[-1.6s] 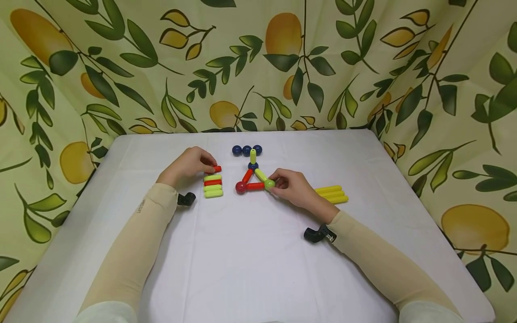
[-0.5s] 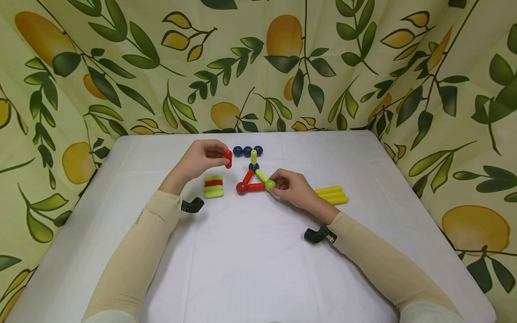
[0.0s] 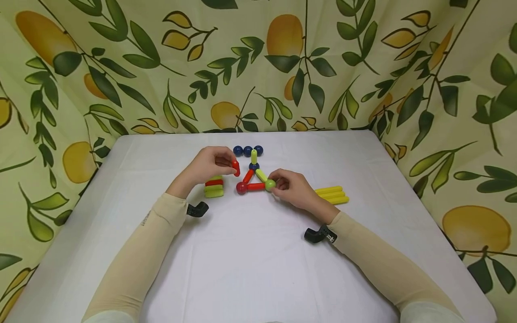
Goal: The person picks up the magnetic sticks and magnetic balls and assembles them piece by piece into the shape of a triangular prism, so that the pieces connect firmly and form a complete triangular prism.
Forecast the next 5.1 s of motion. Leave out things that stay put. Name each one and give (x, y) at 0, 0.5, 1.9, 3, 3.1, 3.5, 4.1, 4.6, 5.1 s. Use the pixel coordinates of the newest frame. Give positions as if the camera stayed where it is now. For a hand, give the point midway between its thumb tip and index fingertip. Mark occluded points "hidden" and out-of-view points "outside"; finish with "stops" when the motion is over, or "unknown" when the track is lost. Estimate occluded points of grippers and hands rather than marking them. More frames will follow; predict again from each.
short lime green magnetic stick: (216, 178) (216, 178) (216, 178) (215, 176) (215, 176) (219, 162) (257, 162) (269, 173) (269, 177)
left hand: (237, 167) (241, 177) (215, 172) (216, 177) (216, 177) (220, 163) (258, 164) (270, 175) (270, 178)

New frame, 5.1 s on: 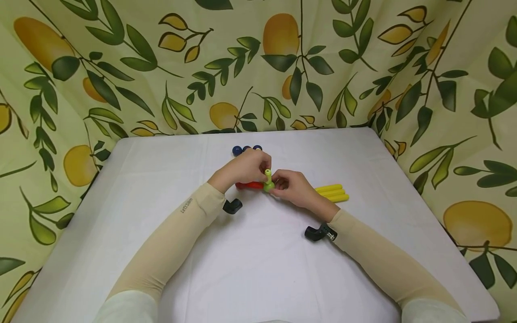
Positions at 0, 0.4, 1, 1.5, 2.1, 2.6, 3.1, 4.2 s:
blue magnetic ball: (237, 151) (237, 151) (237, 151) (237, 151) (237, 151) (237, 150) (235, 147) (254, 143)
left hand: (269, 177) (269, 178) (270, 178) (257, 141) (239, 141) (239, 149) (238, 145) (257, 142)

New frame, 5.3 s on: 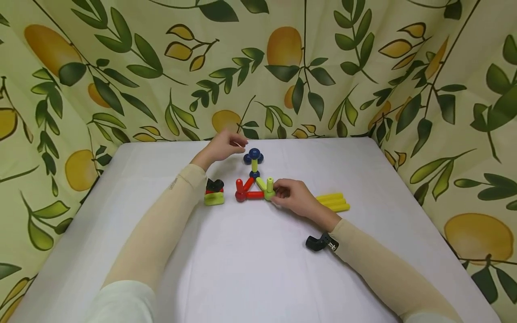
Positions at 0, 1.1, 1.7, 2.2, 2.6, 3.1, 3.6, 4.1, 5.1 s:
blue magnetic ball: (247, 159) (244, 157) (234, 155) (233, 162) (236, 172) (237, 177) stops
left hand: (249, 148) (246, 156) (235, 154) (234, 162) (237, 173) (238, 178) (237, 190) (242, 197) (242, 197)
right hand: (273, 197) (273, 199) (273, 198) (273, 198) (273, 198) (273, 198) (272, 198) (273, 198) (274, 156)

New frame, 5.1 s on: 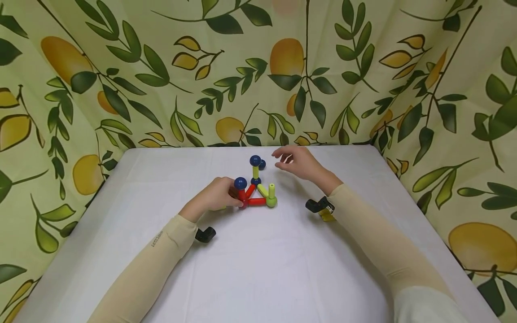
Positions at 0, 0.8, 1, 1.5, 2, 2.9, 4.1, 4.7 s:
blue magnetic ball: (262, 165) (262, 165) (262, 165) (264, 164) (273, 154) (273, 177) stops
right hand: (276, 162) (263, 162) (263, 164) (265, 164) (274, 153) (275, 178) (310, 167) (335, 196)

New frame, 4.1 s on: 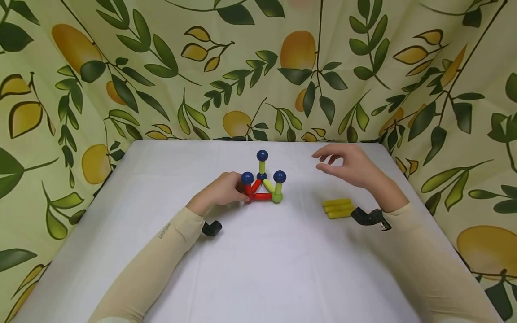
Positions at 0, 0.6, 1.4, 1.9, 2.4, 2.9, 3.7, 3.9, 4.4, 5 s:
long yellow magnetic stick: (337, 202) (337, 202) (334, 201) (334, 201) (324, 178) (314, 156) (277, 147) (273, 151) (265, 165) (266, 182)
right hand: (319, 164) (342, 194) (338, 201) (336, 202) (328, 180) (317, 157) (279, 146) (273, 150) (265, 164) (265, 181)

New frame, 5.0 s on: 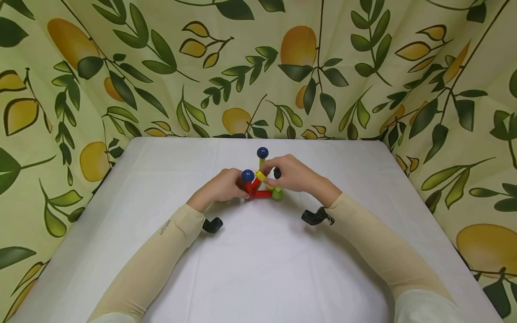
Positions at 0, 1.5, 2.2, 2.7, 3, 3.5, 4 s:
left hand: (251, 193) (252, 193) (245, 183) (223, 161) (225, 174) (225, 185) (226, 184)
right hand: (264, 179) (262, 175) (285, 152) (289, 180) (284, 191) stops

